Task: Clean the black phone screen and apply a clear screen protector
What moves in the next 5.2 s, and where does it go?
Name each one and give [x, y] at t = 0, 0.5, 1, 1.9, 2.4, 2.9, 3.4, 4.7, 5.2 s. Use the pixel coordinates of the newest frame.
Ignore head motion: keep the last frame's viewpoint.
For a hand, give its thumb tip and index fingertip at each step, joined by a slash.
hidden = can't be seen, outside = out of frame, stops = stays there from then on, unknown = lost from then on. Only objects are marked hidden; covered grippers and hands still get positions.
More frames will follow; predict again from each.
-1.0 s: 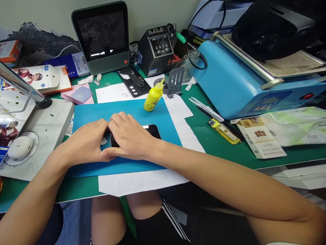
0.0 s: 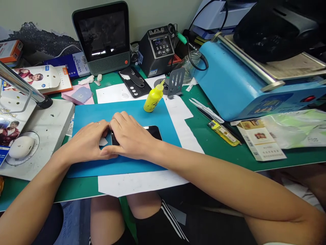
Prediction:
clear screen protector with black border: [140, 136] [133, 141] [133, 140] [135, 133] [134, 126] [133, 120] [134, 118] [142, 114] [143, 114]
white cleaning cloth: [103, 142] [103, 142] [103, 142] [103, 142] [103, 142] [103, 142] [103, 142] [97, 138] [113, 132]
left hand: [117, 152]/[107, 139] [117, 152]/[110, 137] [116, 153]/[108, 138] [118, 142]/[114, 133] [111, 125]/[115, 131] [106, 118]/[113, 120] [108, 120]/[113, 116] [93, 135]/[93, 133] [116, 129]/[116, 132]
right hand: [96, 156]/[111, 133] [102, 145]/[113, 130] [114, 122]/[124, 127] [146, 101]/[138, 120] [182, 94]/[154, 116] [161, 101]/[161, 115] [162, 108]/[160, 116] [172, 92]/[166, 100] [160, 117]/[155, 125]

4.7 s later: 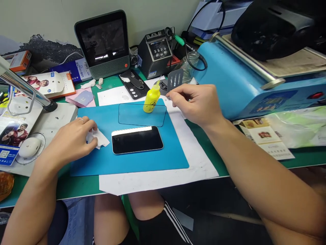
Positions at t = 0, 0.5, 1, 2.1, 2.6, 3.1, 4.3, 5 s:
clear screen protector with black border: [142, 115] [139, 116] [147, 112] [144, 111] [143, 111] [142, 112] [145, 116] [153, 115]
white cleaning cloth: [99, 139] [112, 133] [132, 129] [130, 135] [138, 136] [132, 135] [122, 143] [123, 143]
left hand: [95, 136]/[94, 134] [116, 130]/[116, 133] [128, 148]/[131, 138] [117, 130]/[127, 127] [135, 147]/[134, 134] [121, 136]/[126, 138] [117, 144]/[117, 128] [150, 167]/[130, 135]
right hand: [168, 93]/[164, 101] [157, 118]/[153, 126] [158, 114]/[154, 123] [139, 134]/[142, 138] [143, 135]/[141, 138] [143, 138]/[141, 138] [146, 127]/[141, 122] [149, 123]/[144, 119]

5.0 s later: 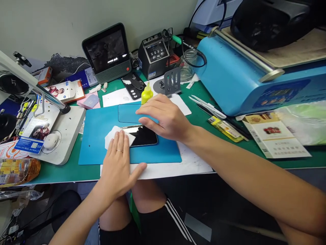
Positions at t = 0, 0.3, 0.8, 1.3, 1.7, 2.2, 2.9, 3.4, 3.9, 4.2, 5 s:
white cleaning cloth: [118, 137] [121, 137] [118, 133] [121, 140] [130, 133] [139, 134] [135, 133] [121, 136] [137, 132] [107, 141] [121, 134]
yellow squeeze bottle: [147, 95] [147, 95] [147, 95] [147, 95] [147, 95] [155, 92] [178, 75] [186, 84] stops
left hand: [144, 159]/[127, 132] [150, 159]/[132, 132] [151, 159]/[130, 133] [154, 164]/[132, 134] [167, 162]/[143, 132] [178, 164]/[151, 132] [175, 160]/[149, 130] [150, 159]/[135, 133] [169, 159]/[148, 130] [132, 164]/[115, 140] [156, 151]/[134, 128]
right hand: [138, 120]/[135, 117] [139, 118]/[136, 116] [141, 118]/[136, 114] [147, 119]/[146, 123] [148, 121]/[150, 126] [154, 100]/[154, 104] [167, 88]/[173, 77] [175, 91]/[191, 77] unknown

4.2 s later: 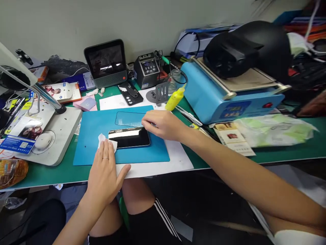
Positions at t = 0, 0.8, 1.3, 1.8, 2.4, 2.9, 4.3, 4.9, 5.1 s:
white cleaning cloth: [105, 142] [120, 135] [115, 138] [123, 139] [128, 139] [135, 135] hidden [108, 125] [108, 126]
left hand: [129, 164]/[113, 141] [151, 151]/[130, 131] [144, 151]/[125, 132] [152, 157]/[134, 136] [157, 159]/[139, 137] [168, 154]/[147, 133] [109, 116]/[104, 125] [110, 116]/[103, 123] [112, 114]/[109, 119]
right hand: [143, 123]/[145, 128] [145, 117]/[142, 123] [144, 117]/[140, 119] [147, 114]/[142, 116] [148, 113]/[143, 115] [151, 121]/[141, 110] [145, 124]/[138, 105] [147, 127]/[137, 104] [145, 115]/[139, 101]

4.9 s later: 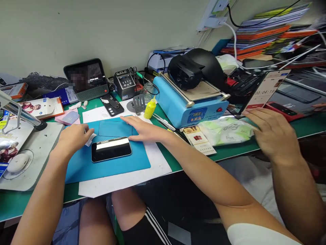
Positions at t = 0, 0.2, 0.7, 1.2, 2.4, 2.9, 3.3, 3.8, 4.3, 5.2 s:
clear screen protector with black border: [115, 129] [115, 129] [115, 128] [116, 127] [113, 140] [114, 149] [114, 149] [115, 151] stops
white cleaning cloth: [90, 140] [91, 140] [88, 141] [84, 142] stops
left hand: [93, 130]/[87, 137] [95, 128]/[93, 132] [90, 137]/[85, 141] [83, 117]/[91, 128] [105, 154]/[106, 140] [107, 165]/[106, 136] [107, 165]/[108, 138] [107, 166]/[110, 140] [107, 166]/[109, 143] [106, 166]/[109, 146]
right hand: [129, 138]/[118, 118] [126, 127]/[119, 114] [123, 121]/[126, 125] [125, 116]/[128, 121] [128, 142]/[121, 133] [131, 153]/[120, 134] unknown

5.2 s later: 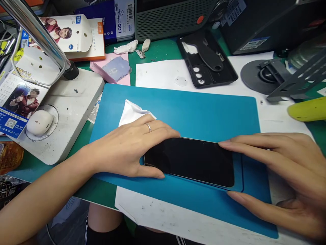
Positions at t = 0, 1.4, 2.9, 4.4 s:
clear screen protector with black border: [194, 163] [192, 161] [191, 162] [189, 154]
left hand: [167, 180]/[183, 144] [165, 175]/[173, 147] [164, 174]/[171, 149] [161, 165]/[171, 139]

